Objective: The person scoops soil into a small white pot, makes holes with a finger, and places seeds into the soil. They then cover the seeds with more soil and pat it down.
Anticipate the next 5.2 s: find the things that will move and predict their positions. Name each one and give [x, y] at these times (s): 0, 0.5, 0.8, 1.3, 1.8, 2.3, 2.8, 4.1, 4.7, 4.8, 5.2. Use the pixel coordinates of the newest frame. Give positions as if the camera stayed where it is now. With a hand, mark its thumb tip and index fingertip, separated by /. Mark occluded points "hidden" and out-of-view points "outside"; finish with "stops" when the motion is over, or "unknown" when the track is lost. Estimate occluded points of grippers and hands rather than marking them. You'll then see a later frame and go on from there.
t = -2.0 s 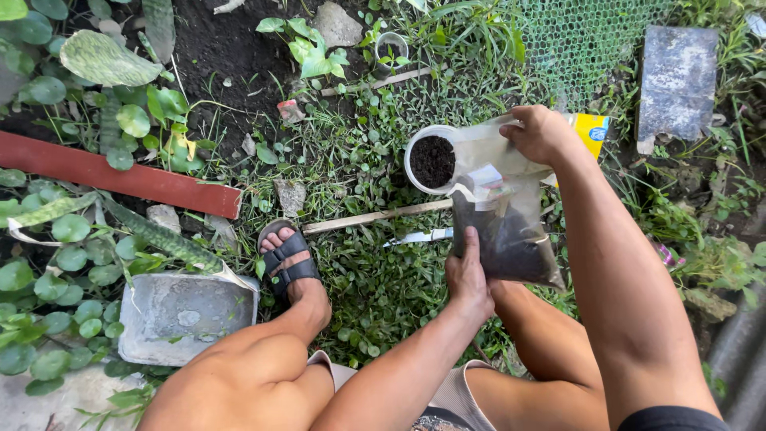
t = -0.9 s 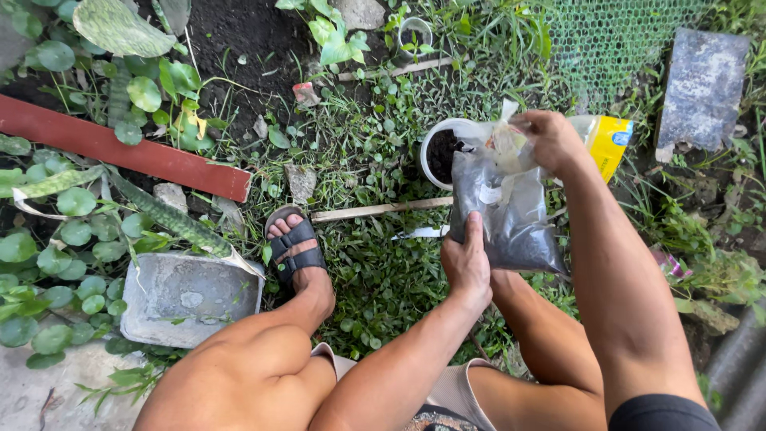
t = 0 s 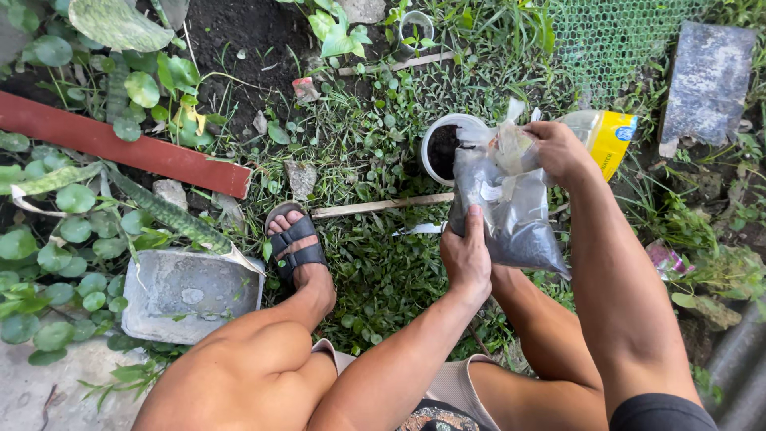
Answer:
left hand: [472, 207]/[481, 212] [476, 206]/[484, 207] [479, 206]/[485, 208] [475, 203]/[488, 210] [447, 208]/[478, 202] [467, 213]/[475, 207] [468, 214]/[467, 203] [452, 204]/[466, 200] [470, 208]/[466, 194] [468, 197]/[467, 190] [472, 196]/[479, 191]
right hand: [521, 137]/[514, 137] [528, 137]/[522, 133] [533, 139]/[526, 134] [535, 144]/[527, 131] [539, 148]/[528, 141] [513, 147]/[502, 143] [514, 151]/[502, 146] [514, 157]/[505, 141] [511, 164]/[501, 145] [510, 168]/[500, 147] [509, 172]/[496, 156]

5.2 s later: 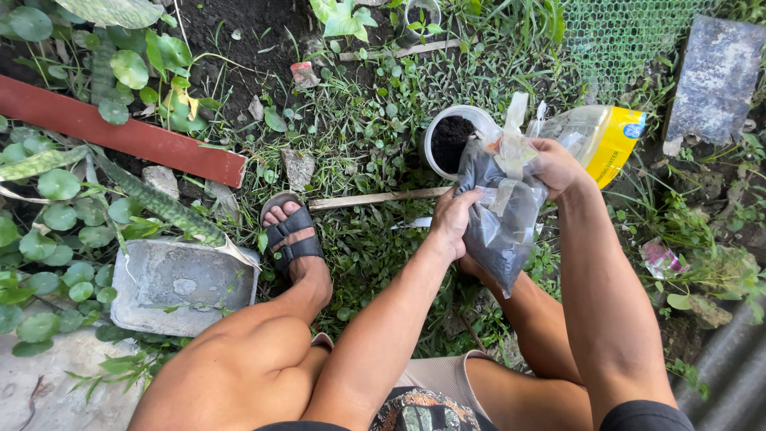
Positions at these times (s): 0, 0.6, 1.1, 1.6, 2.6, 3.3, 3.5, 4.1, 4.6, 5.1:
clear plastic bag of soil: [503, 204] [501, 204] [501, 205] [497, 200] [463, 190] [367, 113] [347, 92] [365, 89] [363, 52] [363, 52]
small white plastic pot: [457, 141] [457, 141] [457, 141] [457, 141] [457, 141] [457, 141] [457, 141] [457, 141] [471, 119] [476, 100]
left hand: [479, 190]/[485, 185] [477, 185]/[487, 181] [477, 188]/[486, 183] [470, 201]/[470, 183] [447, 213]/[438, 171] [333, 102]/[343, 90] [312, 77]/[315, 60] [382, 37]/[386, 29] [441, 111]/[435, 91] [433, 108]/[441, 90]
right hand: [517, 166]/[504, 149] [513, 166]/[503, 143] [511, 162]/[502, 144] [534, 160]/[523, 147] [515, 201]/[507, 195] [396, 109]/[384, 100] [383, 86]/[368, 78] [443, 98]/[423, 86] [491, 132]/[477, 120] [496, 123]/[504, 137]

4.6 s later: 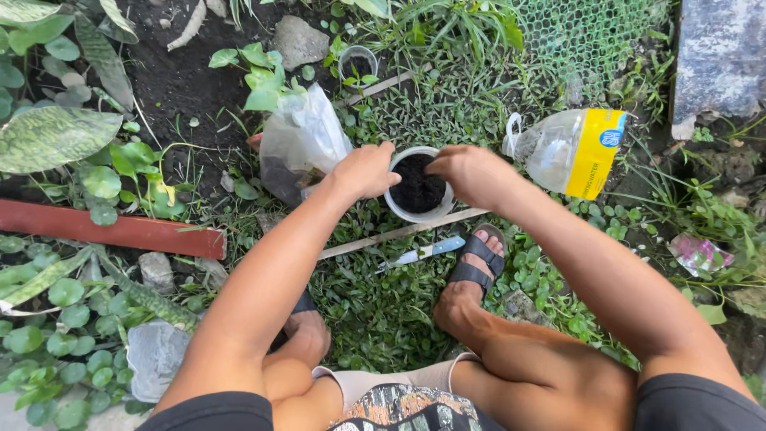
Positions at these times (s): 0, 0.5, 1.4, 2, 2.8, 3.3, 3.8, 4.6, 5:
small white plastic pot: [419, 184] [419, 166] [419, 163] [420, 166] [419, 168] [419, 168] [416, 169] stops
right hand: [451, 183]/[436, 172] [453, 174]/[468, 183] [399, 192]/[394, 180] [411, 192]/[399, 177] [422, 192]/[410, 160] [402, 194]/[399, 176] [406, 189]/[407, 177] [425, 185]/[419, 158] [422, 169]/[409, 148]

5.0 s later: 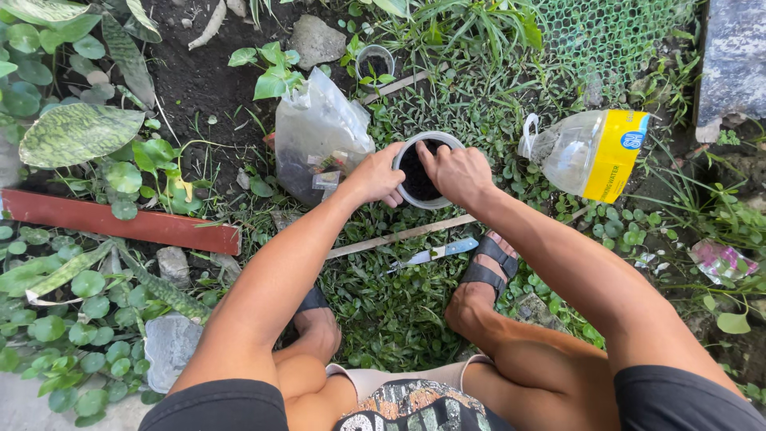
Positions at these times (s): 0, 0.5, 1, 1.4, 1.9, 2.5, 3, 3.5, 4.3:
right hand: [437, 164]/[424, 143] [437, 163]/[438, 151] [441, 174]/[433, 164] [434, 174]/[436, 171] [436, 177]/[435, 174] [446, 172]/[453, 176] [431, 175]/[440, 173] [433, 177]/[420, 173] [427, 190]/[434, 186]

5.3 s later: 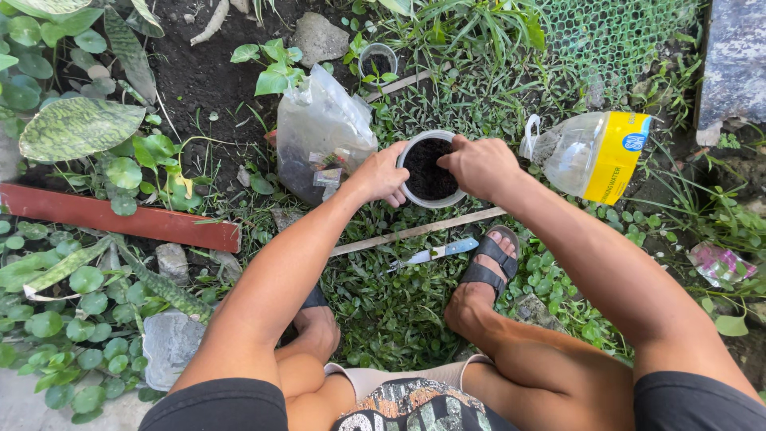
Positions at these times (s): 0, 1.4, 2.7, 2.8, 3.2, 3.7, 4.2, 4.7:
right hand: [454, 173]/[438, 167] [446, 166]/[434, 165] [450, 178]/[456, 184] [448, 176]/[456, 184] [440, 174]/[452, 177] [443, 177]/[453, 185] [450, 191]/[431, 192] [449, 164]/[452, 175]

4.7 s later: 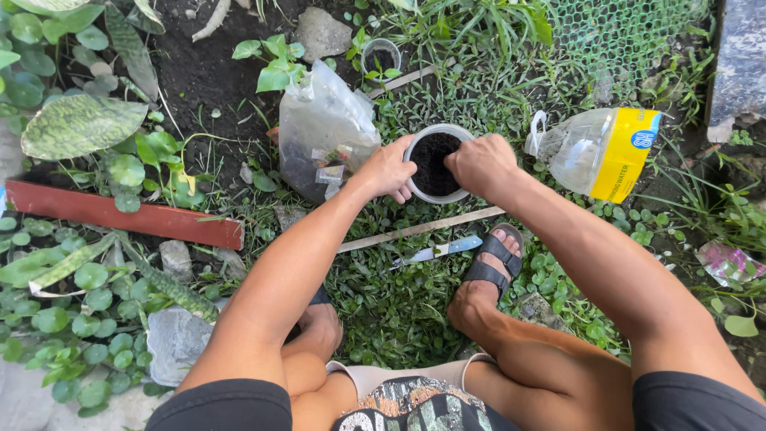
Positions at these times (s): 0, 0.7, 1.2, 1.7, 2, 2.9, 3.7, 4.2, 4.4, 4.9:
small white plastic pot: [440, 163] [439, 152] [439, 153] [441, 155] [440, 157] [457, 149] stops
small clear cup with seedlings: [381, 59] [381, 59] [381, 59] [381, 59] [381, 59] [381, 59] [420, 37] [464, 119] [460, 160] [396, 205]
left hand: [406, 168]/[418, 140] [407, 174]/[405, 137] [415, 174]/[408, 139] [416, 175]/[411, 141] [414, 174]/[413, 143] [384, 81]/[378, 17] [411, 71]/[416, 14] [477, 147]/[472, 70] [452, 209]/[431, 102] [407, 232]/[397, 179]
right hand: [451, 165]/[455, 175] [483, 150]/[465, 142] [459, 166]/[464, 167] [445, 165]/[442, 161] [448, 167]/[433, 166] [469, 136]/[457, 118] [457, 106]/[460, 55] [440, 150]/[449, 96] [439, 186]/[447, 136] [427, 230]/[421, 190]

